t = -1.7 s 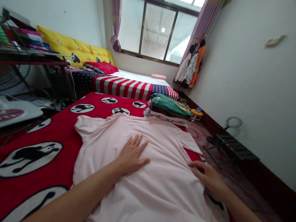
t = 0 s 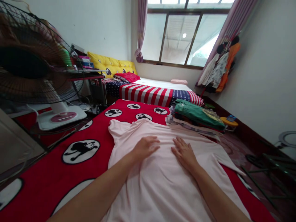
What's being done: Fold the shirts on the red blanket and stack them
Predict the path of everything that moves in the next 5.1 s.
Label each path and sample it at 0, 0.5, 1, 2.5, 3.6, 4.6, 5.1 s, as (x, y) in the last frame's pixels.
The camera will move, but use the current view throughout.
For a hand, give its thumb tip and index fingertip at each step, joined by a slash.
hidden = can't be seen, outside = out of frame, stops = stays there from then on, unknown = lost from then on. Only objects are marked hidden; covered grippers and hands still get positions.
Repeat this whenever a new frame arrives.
pale pink T-shirt: (164, 174) (162, 173) (165, 174) (159, 175) (159, 175) (168, 180) (169, 181)
left hand: (159, 145)/(160, 140) (129, 129)/(128, 121) (146, 153)/(152, 139) (154, 127)/(153, 124) (132, 155)/(134, 143) outside/(121, 221) outside
right hand: (172, 147)/(172, 140) (173, 147)/(173, 140) (173, 147)/(173, 141) (174, 148)/(173, 141) (174, 154)/(175, 144) (225, 193)/(228, 197) (236, 194)/(241, 200)

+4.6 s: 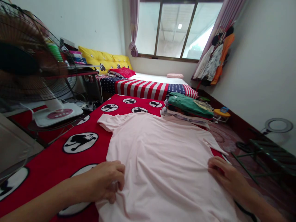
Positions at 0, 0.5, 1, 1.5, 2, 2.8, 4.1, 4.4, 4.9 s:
left hand: (115, 198)/(120, 193) (103, 196)/(111, 197) (99, 193)/(110, 188) (159, 135)/(158, 125) (146, 125)/(142, 119) (150, 134)/(148, 126) (155, 152)/(158, 139) (113, 125)/(113, 117) (121, 122)/(118, 122)
right hand: (209, 168)/(212, 172) (219, 170)/(223, 174) (216, 178)/(218, 182) (175, 131)/(173, 124) (186, 126)/(188, 122) (214, 171)/(219, 178) (219, 195)/(214, 192) (188, 183)/(184, 189) (180, 183)/(177, 190)

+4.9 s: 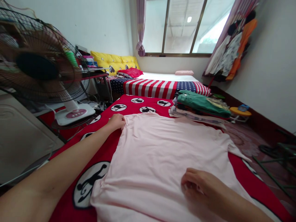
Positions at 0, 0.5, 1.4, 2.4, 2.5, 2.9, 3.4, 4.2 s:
pale pink T-shirt: (172, 160) (178, 165) (182, 168) (183, 159) (183, 158) (178, 152) (178, 147) (183, 153)
left hand: (129, 121)/(126, 121) (144, 142)/(145, 132) (149, 188)/(137, 193) (167, 142)/(164, 129) (168, 142)/(164, 129) (168, 142)/(165, 129) (168, 141)/(161, 126) (168, 141)/(160, 128)
right hand: (192, 187)/(188, 194) (185, 173)/(183, 173) (172, 118)/(173, 117) (190, 134)/(188, 132) (195, 135)/(192, 133) (171, 120)/(168, 119) (154, 107)/(155, 110) (165, 113)/(165, 114)

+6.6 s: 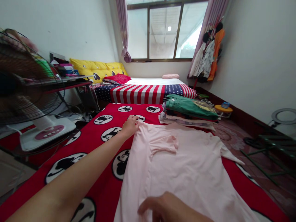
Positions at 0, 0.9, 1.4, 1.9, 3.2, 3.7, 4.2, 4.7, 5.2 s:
pale pink T-shirt: (173, 170) (170, 172) (177, 174) (179, 176) (172, 188) (165, 185) (159, 174) (159, 169) (159, 169)
left hand: (138, 124)/(139, 119) (152, 140)/(149, 131) (168, 154)/(167, 142) (168, 154)/(167, 142) (160, 149)/(155, 133) (160, 124)/(158, 114) (151, 130)/(149, 124) (142, 130)/(146, 128) (142, 130)/(146, 128)

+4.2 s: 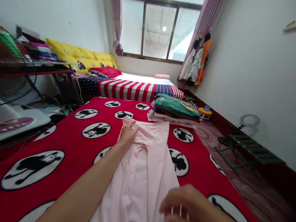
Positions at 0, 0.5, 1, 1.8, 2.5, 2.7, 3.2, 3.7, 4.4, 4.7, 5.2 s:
pale pink T-shirt: (143, 170) (144, 165) (144, 165) (147, 164) (145, 164) (144, 164) (144, 168) (142, 183) (144, 200) (143, 204) (143, 217)
left hand: (138, 126)/(138, 120) (130, 126)/(133, 125) (129, 126)/(133, 125) (133, 127)/(135, 124) (130, 133)/(134, 120) (130, 133)/(133, 119) (143, 136)/(141, 127) (143, 136)/(141, 128) (96, 208)/(111, 203) outside outside

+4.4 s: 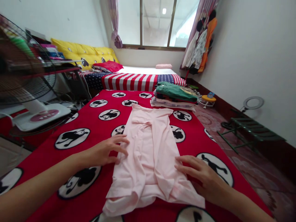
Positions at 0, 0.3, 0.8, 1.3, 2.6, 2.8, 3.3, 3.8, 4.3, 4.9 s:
pale pink T-shirt: (150, 155) (149, 156) (149, 153) (153, 134) (150, 139) (151, 140) (151, 140) (153, 139) (153, 139) (150, 141)
left hand: (118, 159)/(128, 156) (113, 196)/(131, 184) (124, 186)/(132, 191) (131, 114)/(134, 127) (164, 122)/(171, 116) (170, 123)/(174, 120) (168, 123)/(174, 125) (159, 107)/(161, 106) (170, 115)/(173, 106) (137, 105)/(137, 109)
right hand: (188, 176)/(176, 168) (182, 190)/(169, 172) (184, 195)/(170, 177) (173, 120)/(168, 122) (169, 134)/(165, 133) (168, 137)/(163, 135) (167, 135)/(161, 134) (169, 137)/(162, 132) (172, 138)/(167, 129) (173, 138)/(168, 131)

